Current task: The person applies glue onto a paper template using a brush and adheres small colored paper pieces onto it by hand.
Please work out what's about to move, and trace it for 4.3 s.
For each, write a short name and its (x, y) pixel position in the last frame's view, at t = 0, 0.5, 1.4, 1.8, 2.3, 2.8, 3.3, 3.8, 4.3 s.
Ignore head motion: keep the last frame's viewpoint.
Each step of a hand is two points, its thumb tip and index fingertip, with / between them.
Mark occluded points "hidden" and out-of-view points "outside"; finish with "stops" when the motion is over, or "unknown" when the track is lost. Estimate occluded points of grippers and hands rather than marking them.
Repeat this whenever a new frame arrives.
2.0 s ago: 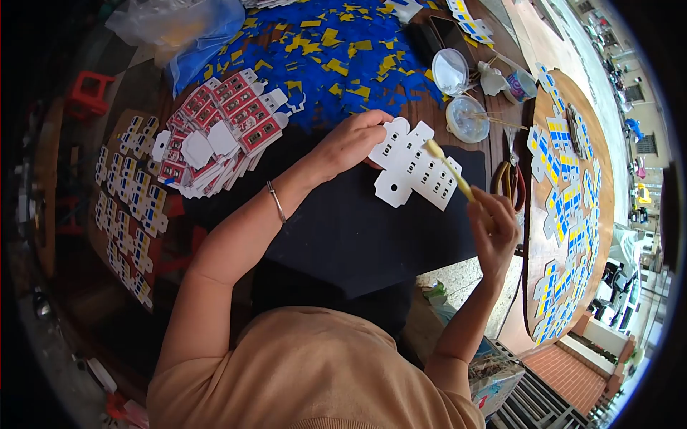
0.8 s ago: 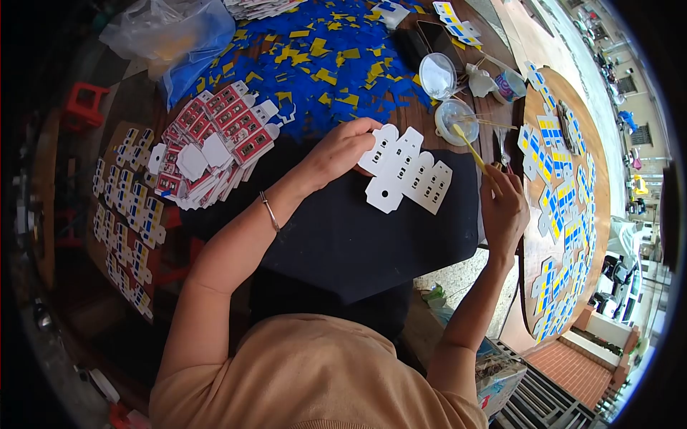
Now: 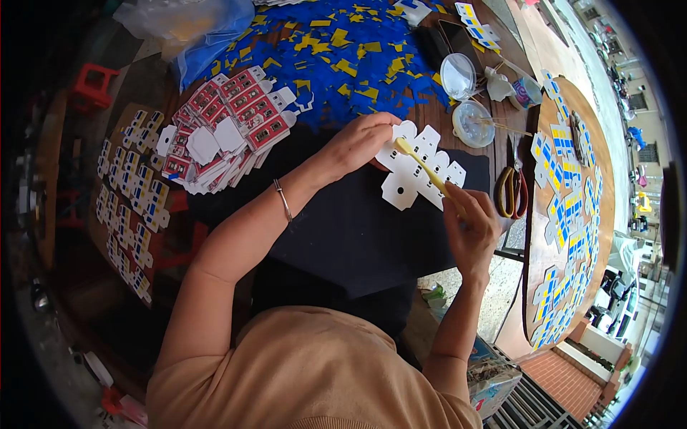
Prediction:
white die-cut paper box template: (416, 167) (418, 168) (418, 169) (417, 168) (417, 169) (399, 170) (367, 182) stops
yellow toothbrush for glue: (432, 175) (432, 183) (435, 175) (476, 190) (495, 179) (495, 157) (491, 162) (491, 175) (491, 175)
left hand: (387, 131)/(403, 129) (388, 132)/(405, 129) (388, 133)/(404, 131) (390, 133)/(406, 131) (387, 131)/(401, 126) (363, 140)/(381, 132) (309, 160)/(315, 142) (602, 392)/(610, 375) outside
right hand: (449, 202)/(451, 184) (451, 210)/(453, 192) (454, 201)/(455, 185) (480, 225)/(489, 209) (493, 212)/(503, 200) (498, 186)/(503, 175) (493, 187)/(504, 178) (332, 260)/(323, 249) (379, 299)/(377, 290)

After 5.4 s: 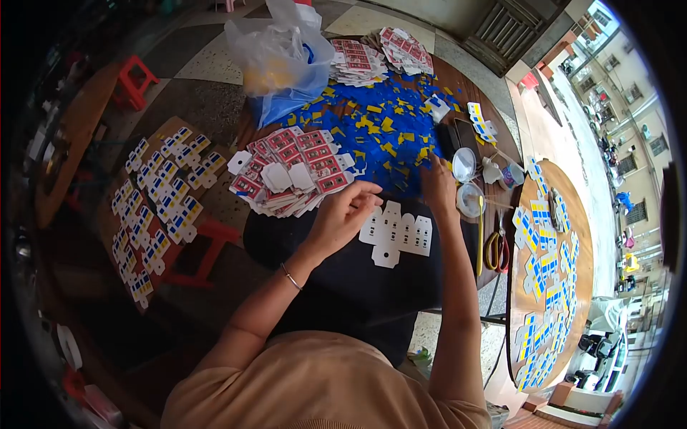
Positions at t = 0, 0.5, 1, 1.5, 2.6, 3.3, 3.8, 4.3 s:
blue rectangular paper piece: hidden hidden (428, 186) (438, 208) (440, 220) (428, 226) stops
left hand: (374, 198)/(378, 192) (416, 168)/(416, 174) (418, 174)/(416, 171) (432, 206)/(430, 203) (432, 217)/(434, 208) (398, 216)/(411, 219) (401, 230)/(415, 230) (405, 233)/(416, 232)
right hand: (427, 166)/(431, 159) (434, 171)/(433, 166) (438, 186)/(433, 185) (443, 211)/(441, 214) (449, 217)/(445, 220) (437, 222)/(435, 230) stops

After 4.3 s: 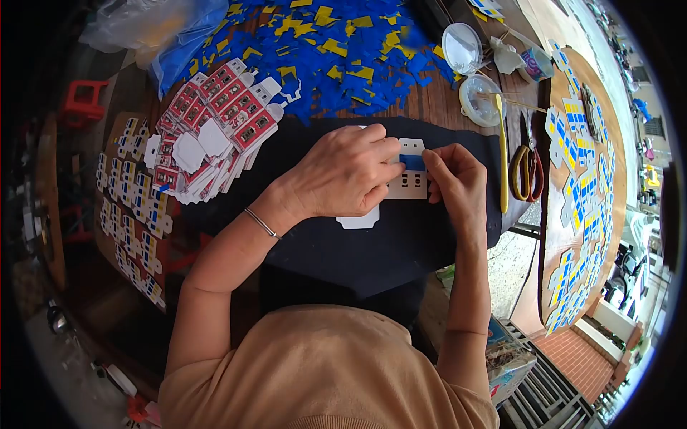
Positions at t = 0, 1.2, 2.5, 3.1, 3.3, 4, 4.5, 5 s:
narrow blue paper strip: hidden hidden hidden (358, 71) (364, 75) (364, 88) (373, 91) (380, 115)
left hand: (379, 177)/(397, 170) (377, 155)/(391, 151) (333, 72)/(342, 72) (333, 72)/(343, 73) (337, 73)/(345, 74) (351, 82)/(356, 93) (362, 88)/(370, 106) (368, 101)/(374, 120)
right hand: (427, 151)/(427, 161) (432, 99)/(433, 91) (389, 92)/(392, 82) (366, 76)/(369, 67) (369, 70)/(373, 65) (368, 83)/(364, 85) (384, 91)/(380, 98) (388, 125)/(386, 109)

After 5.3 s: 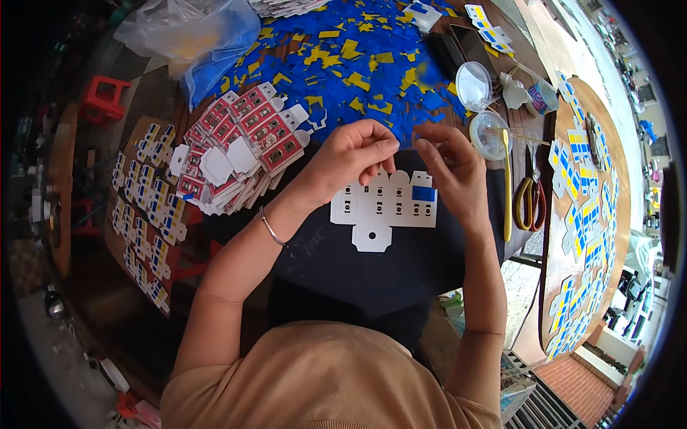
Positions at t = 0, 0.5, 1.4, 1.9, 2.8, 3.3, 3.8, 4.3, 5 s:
narrow blue paper strip: (406, 144) (418, 160) (424, 177) stops
left hand: (395, 143)/(394, 151) (409, 160)/(405, 160) (392, 181)/(409, 180) (395, 185)/(415, 182) (378, 135)/(389, 121) (336, 93)/(333, 78) (367, 116)/(363, 117) (370, 111)/(370, 111) (360, 104)/(358, 107)
right hand: (416, 148)/(417, 140) (426, 163)/(430, 164) (434, 175)/(438, 183) (434, 175)/(437, 183) (452, 149)/(452, 147) (431, 118)/(434, 116) (382, 119)/(385, 118) (386, 116)/(381, 128) (389, 114)/(394, 121)

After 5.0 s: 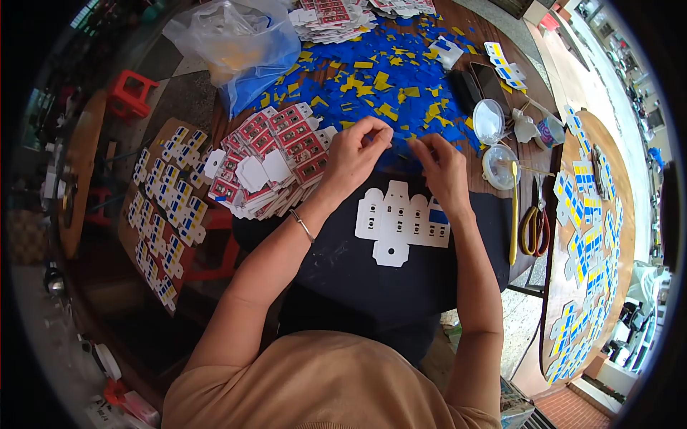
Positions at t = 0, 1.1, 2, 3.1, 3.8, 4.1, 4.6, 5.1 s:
narrow blue paper strip: hidden hidden (417, 166) (395, 196) stops
right hand: (414, 143)/(417, 149) (433, 145)/(432, 132) (423, 164)/(427, 170) (405, 195)/(410, 201) (453, 162)/(452, 168) (457, 160)/(459, 156) (431, 146)/(432, 143) (423, 110)/(429, 104)

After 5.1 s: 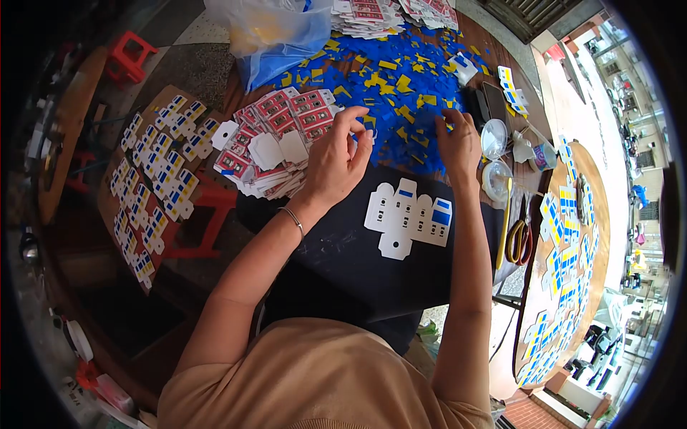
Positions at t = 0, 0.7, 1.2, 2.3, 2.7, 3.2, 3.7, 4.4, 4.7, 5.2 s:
left hand: (371, 135)/(363, 111) (343, 113)/(334, 94) (345, 115)/(339, 95) (417, 137)/(424, 123) (396, 125)/(399, 108) (387, 119)/(386, 101) (421, 156)/(429, 128) (393, 131)/(396, 123) (395, 126)/(395, 119) (401, 128)/(395, 121)
right hand: (440, 118)/(445, 114) (403, 123)/(401, 115) (422, 128)/(417, 115) (410, 117)/(404, 110) (439, 89)/(449, 83) (413, 108)/(413, 105) (416, 132)/(406, 124) (432, 120)/(432, 105) (416, 115)/(415, 105) (429, 97)/(435, 93)

